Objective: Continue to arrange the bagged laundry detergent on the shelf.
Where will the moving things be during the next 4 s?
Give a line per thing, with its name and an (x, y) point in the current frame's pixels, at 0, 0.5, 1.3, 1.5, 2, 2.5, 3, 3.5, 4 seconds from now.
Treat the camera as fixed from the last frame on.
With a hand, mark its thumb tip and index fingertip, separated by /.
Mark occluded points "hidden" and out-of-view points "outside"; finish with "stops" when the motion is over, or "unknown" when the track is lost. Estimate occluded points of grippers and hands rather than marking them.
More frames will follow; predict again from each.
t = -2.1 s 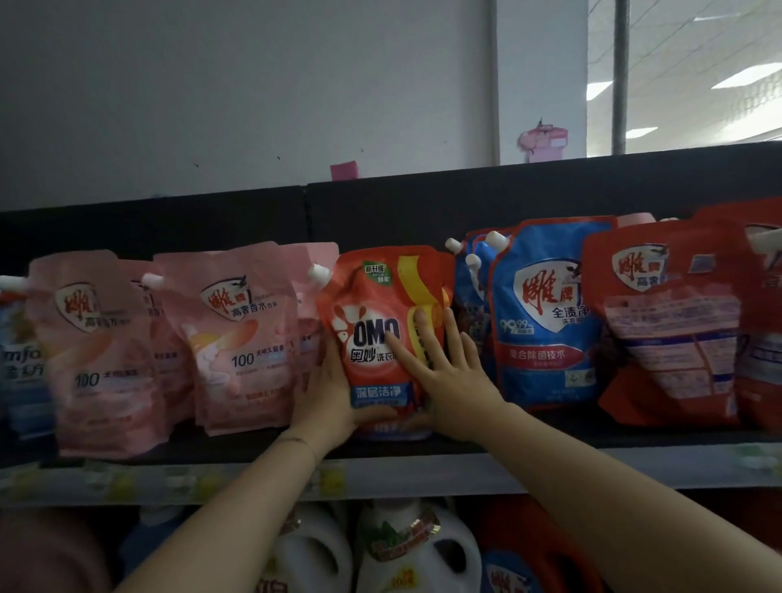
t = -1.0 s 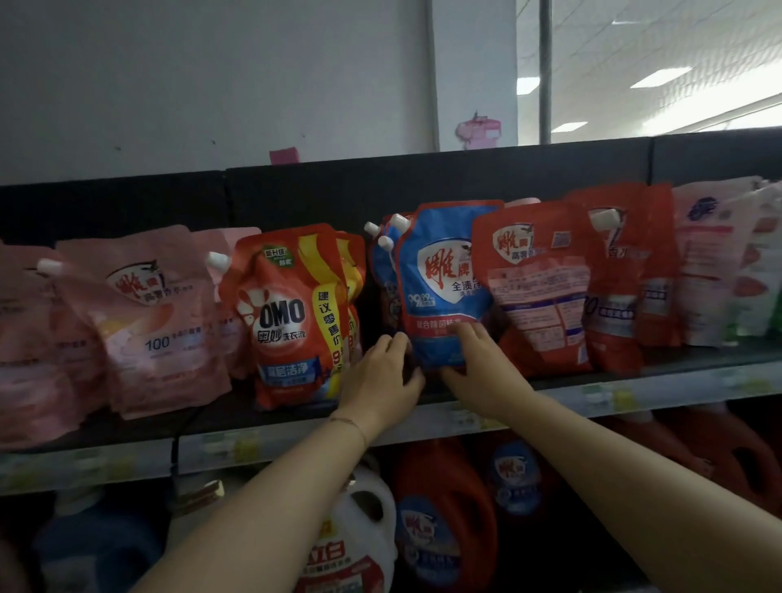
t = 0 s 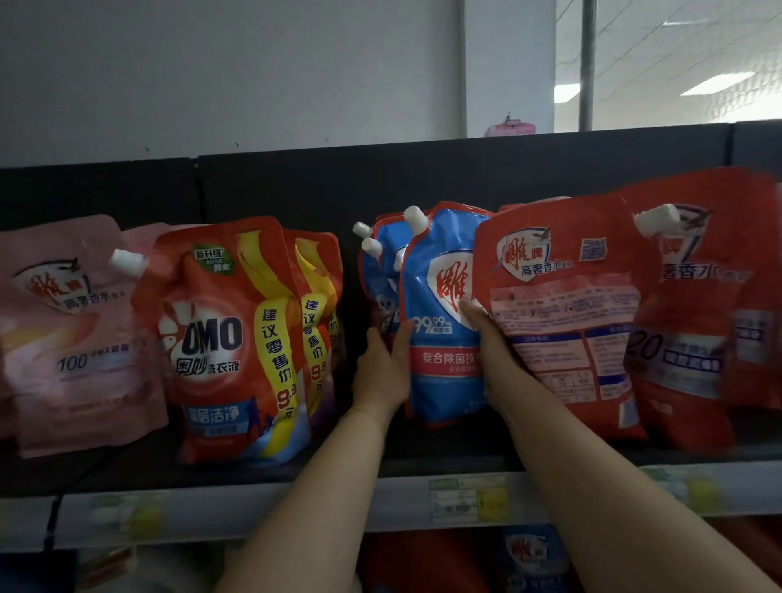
blue Diao detergent pouch: (445, 312) (422, 314) (401, 305) (405, 302) (414, 307) (425, 311) stops
red Diao detergent pouch: (565, 315) (565, 315) (565, 315) (565, 315) (575, 311) (566, 309) (551, 308) (549, 307) (572, 317)
left hand: (411, 316)/(396, 333) (374, 316)/(373, 331) (402, 314)/(339, 304) (404, 312)/(337, 314) (456, 351)/(425, 321) (591, 365)/(525, 324) (627, 289)/(530, 283) (595, 279)/(584, 287) (533, 276)/(555, 290)
right hand: (455, 298)/(461, 312) (424, 361)/(421, 336) (405, 354)/(459, 296) (409, 361)/(468, 303) (539, 338)/(568, 354) (591, 339)/(637, 334) (566, 342)/(601, 302) (540, 405)/(570, 310) (536, 420)/(589, 302)

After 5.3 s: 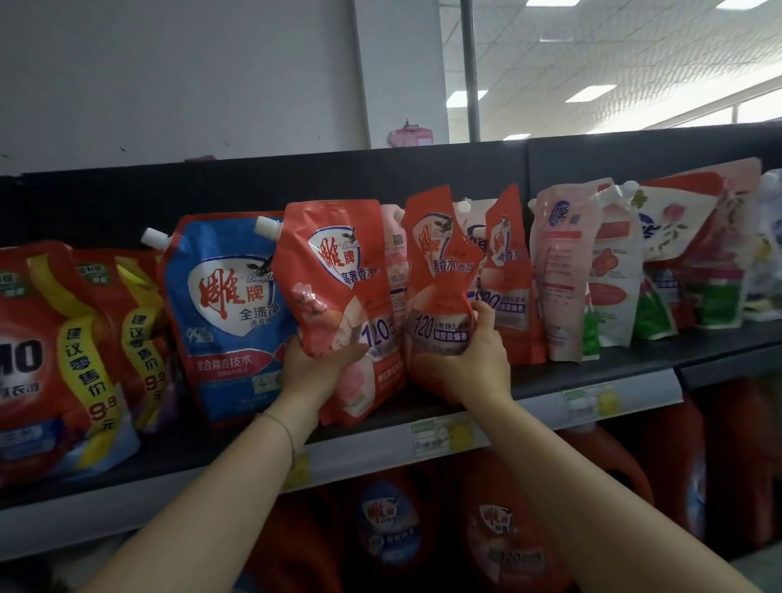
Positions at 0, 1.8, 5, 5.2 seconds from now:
red Diao detergent pouch: (342, 308) (270, 299) hidden hidden
red Diao detergent pouch: (440, 291) (358, 301) hidden hidden
pink Diao detergent pouch: (395, 257) (389, 283) outside outside
left hand: (367, 345)/(338, 330) (370, 332)/(257, 322) outside outside
right hand: (411, 349)/(472, 297) (391, 313)/(408, 298) outside outside

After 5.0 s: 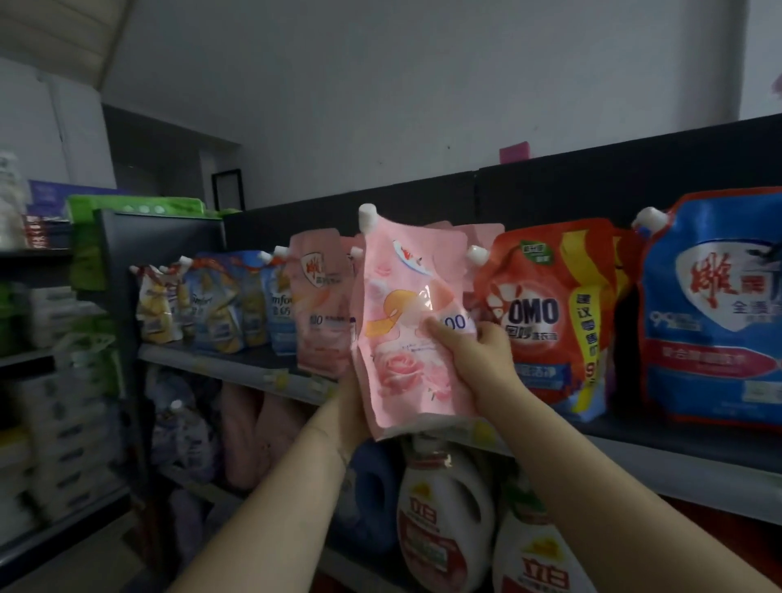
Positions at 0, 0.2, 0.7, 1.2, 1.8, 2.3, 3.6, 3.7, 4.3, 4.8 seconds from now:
pink Diao detergent pouch: (415, 324) (397, 297) (384, 286) (402, 301) (413, 298) (407, 297) hidden hidden hidden hidden
left hand: (388, 341)/(406, 355) (342, 299)/(381, 313) (354, 297)/(356, 299) (397, 354)/(385, 293) (409, 369)/(397, 298) (428, 354)/(427, 333) outside outside outside outside
right hand: (421, 318)/(442, 329) (405, 301)/(448, 284) (375, 313)/(409, 278) (384, 358)/(390, 304) (392, 360)/(404, 313) (449, 363)/(456, 344) outside outside outside outside

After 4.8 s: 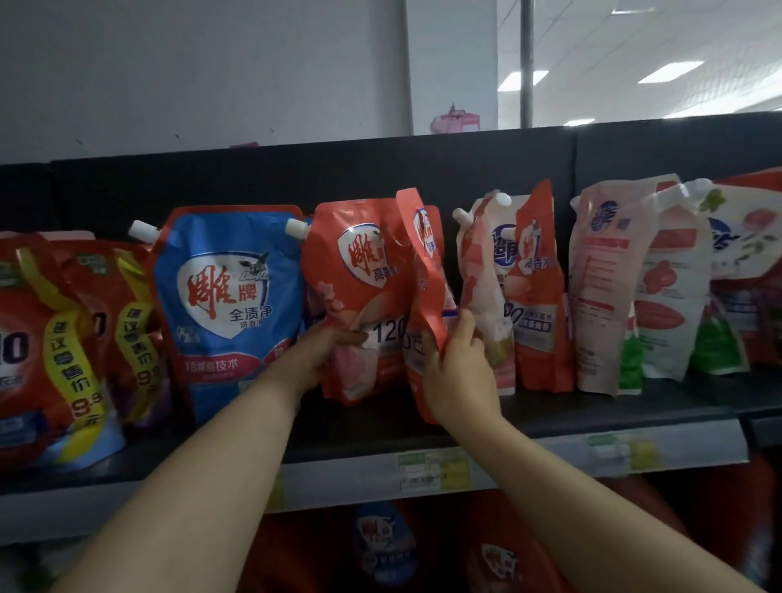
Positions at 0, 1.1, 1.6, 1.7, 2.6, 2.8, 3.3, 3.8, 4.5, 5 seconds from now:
red Diao detergent pouch: (360, 297) (310, 283) hidden hidden hidden hidden (438, 270) stops
red Diao detergent pouch: (428, 306) (376, 302) (373, 307) (374, 306) (367, 298) (370, 295) (431, 299) stops
red Diao detergent pouch: (540, 290) (540, 290) (540, 290) (540, 290) (540, 290) (540, 290) (543, 281) (525, 290) (544, 281) (520, 297)
white and pink Chaoneng detergent pouch: (485, 287) (485, 287) (485, 287) (485, 287) (485, 287) (485, 287) (493, 291) (483, 295) (493, 271) (476, 272)
left hand: (370, 342)/(371, 326) (330, 294)/(333, 318) (399, 410)/(382, 311) (393, 412)/(381, 318) (381, 391)/(377, 309) (410, 363)/(398, 319) (523, 335)/(459, 321) (486, 366)/(438, 310) (482, 326)/(481, 321) (477, 334)/(457, 339)
right hand: (430, 338)/(462, 301) (420, 317)/(422, 301) (393, 386)/(392, 287) (388, 408)/(373, 313) (382, 381)/(371, 308) (410, 356)/(407, 333) (532, 337)/(556, 358) (540, 327)/(554, 331) (536, 329)/(558, 351) (540, 359)/(557, 366)

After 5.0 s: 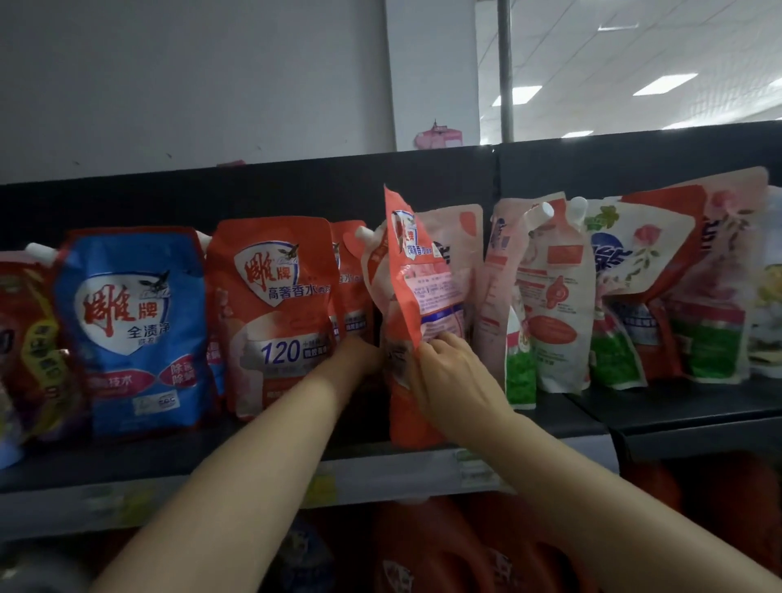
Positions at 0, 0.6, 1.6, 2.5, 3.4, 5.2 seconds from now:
red Diao detergent pouch: (418, 312) (355, 295) (255, 318) (248, 320) (255, 325) (251, 328)
white and pink Chaoneng detergent pouch: (381, 287) hidden (423, 297) (423, 297) (436, 292) (523, 298)
white and pink Chaoneng detergent pouch: (458, 251) (458, 251) hidden hidden hidden (423, 289)
left hand: (389, 348)/(376, 352) (312, 333)/(356, 339) (158, 405)/(163, 407) (150, 375)/(149, 369) (357, 393)/(348, 405) (470, 323)/(491, 332)
right hand: (423, 373)/(427, 380) (359, 337)/(369, 335) (187, 409)/(190, 393) (136, 365)/(159, 373) (432, 377)/(445, 374) (486, 363)/(497, 378)

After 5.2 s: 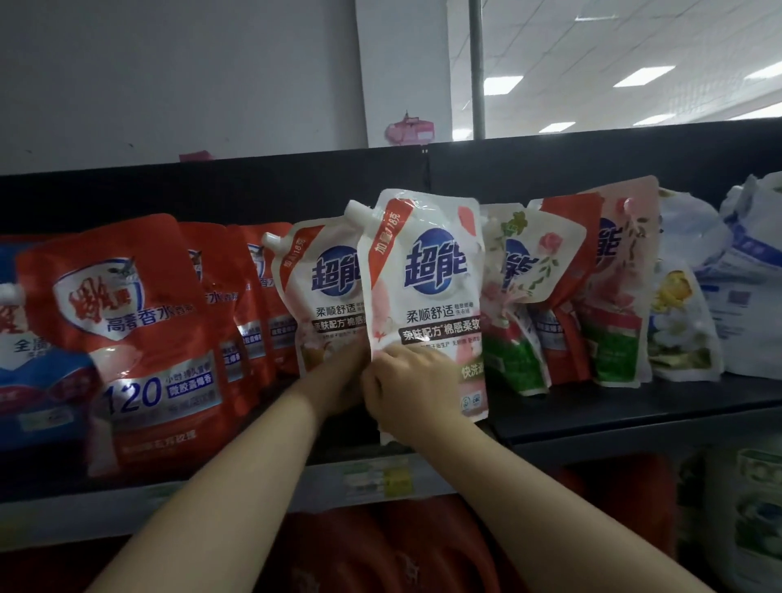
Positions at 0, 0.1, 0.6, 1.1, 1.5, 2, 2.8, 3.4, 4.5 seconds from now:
white and pink Chaoneng detergent pouch: (428, 306) (411, 308) (319, 314) (350, 310) (350, 311) (359, 312) stops
white and pink Chaoneng detergent pouch: (328, 297) (312, 293) (393, 287) hidden hidden hidden hidden hidden hidden
white and green floral detergent pouch: (438, 303) (438, 303) (438, 303) (438, 303) (438, 303) (442, 294) (438, 296) (440, 292) (425, 279)
left hand: (373, 332)/(390, 342) (367, 319)/(391, 321) (284, 316)/(302, 327) (310, 333)/(311, 338) (311, 360)/(287, 344) (471, 380)/(425, 349) (456, 371)/(420, 348) (458, 350)/(414, 329) (443, 313)/(433, 325)
right hand: (379, 374)/(387, 389) (361, 381)/(367, 391) (265, 409)/(275, 394) (361, 389)/(356, 362) (347, 386)/(364, 377) (494, 349)/(527, 372) (510, 351)/(543, 306) (514, 342)/(535, 301) (523, 346)/(522, 315)

